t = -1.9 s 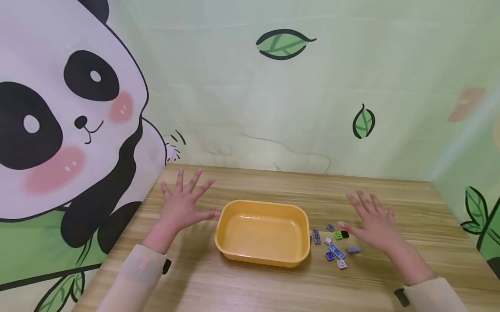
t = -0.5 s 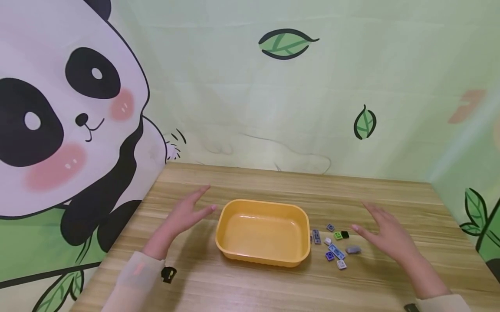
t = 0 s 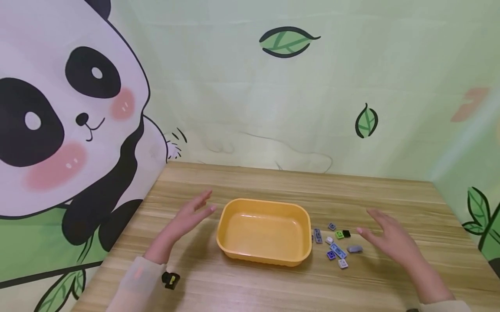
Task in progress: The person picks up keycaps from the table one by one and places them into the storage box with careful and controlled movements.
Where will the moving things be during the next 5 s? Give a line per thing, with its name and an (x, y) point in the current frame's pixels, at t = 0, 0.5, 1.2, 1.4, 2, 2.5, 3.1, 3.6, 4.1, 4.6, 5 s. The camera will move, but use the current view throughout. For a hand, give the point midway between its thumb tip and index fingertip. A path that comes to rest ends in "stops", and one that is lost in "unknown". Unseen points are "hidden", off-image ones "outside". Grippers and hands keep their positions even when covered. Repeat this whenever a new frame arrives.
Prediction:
left hand: (213, 195) (216, 200) (219, 209) (221, 210) (224, 213) stops
right hand: (350, 214) (353, 220) (349, 232) (349, 235) (346, 239) (344, 239) (343, 241) (344, 241) (344, 241) (345, 239) (348, 237)

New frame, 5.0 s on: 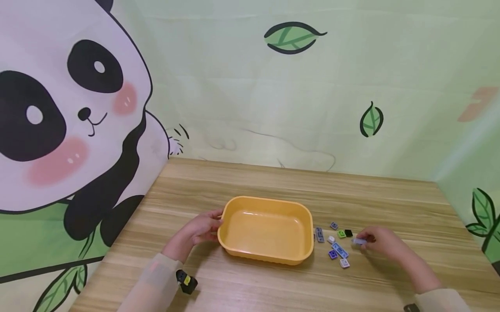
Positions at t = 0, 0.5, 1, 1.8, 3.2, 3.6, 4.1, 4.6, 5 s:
oblong gray keycap: (359, 241) (362, 234) (365, 225) (367, 211) (344, 197) (332, 194) (308, 194) (296, 194) (286, 192)
right hand: (350, 236) (352, 229) (354, 220) (356, 208) (334, 195) (322, 193) (300, 192) (289, 193) (281, 192)

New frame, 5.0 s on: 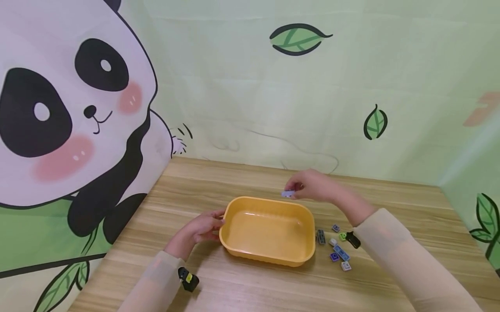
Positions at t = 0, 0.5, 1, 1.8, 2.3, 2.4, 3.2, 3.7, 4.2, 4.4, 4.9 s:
oblong gray keycap: (288, 193) (277, 194) (264, 199) (248, 211) (244, 213) (244, 214) (240, 221) (242, 222) (239, 225) (237, 227) (236, 228)
right hand: (283, 193) (273, 192) (262, 198) (248, 209) (244, 210) (243, 211) (240, 216) (242, 218) (239, 220) stops

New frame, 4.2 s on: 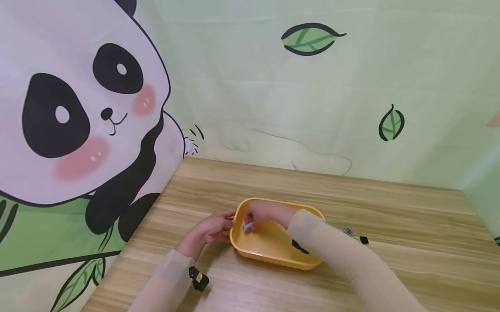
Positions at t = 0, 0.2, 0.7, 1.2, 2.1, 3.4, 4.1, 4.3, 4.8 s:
right hand: (249, 221) (248, 223) (247, 224) (247, 224) (248, 222) (254, 208) (258, 205) (261, 204) (274, 203)

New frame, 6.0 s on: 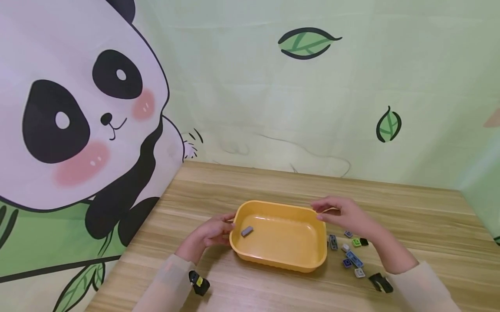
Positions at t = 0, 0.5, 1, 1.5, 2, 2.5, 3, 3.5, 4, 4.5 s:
right hand: (305, 207) (329, 213) (348, 216) (356, 224) (357, 231) stops

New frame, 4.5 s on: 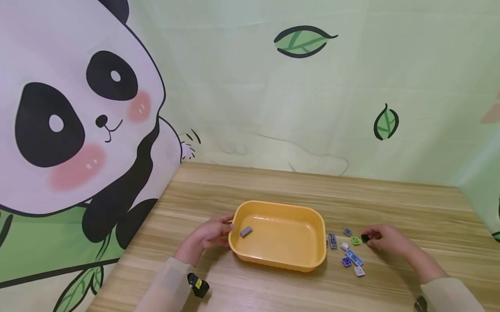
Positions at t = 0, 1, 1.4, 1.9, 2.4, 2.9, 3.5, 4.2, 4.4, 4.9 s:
square black keycap: (365, 237) (372, 228) (371, 219) (361, 210) (347, 199) (331, 197) (315, 194) (290, 192) (284, 194) (271, 201)
right hand: (354, 231) (361, 222) (360, 214) (349, 207) (336, 196) (322, 195) (307, 192) (285, 191) (280, 192) (268, 199)

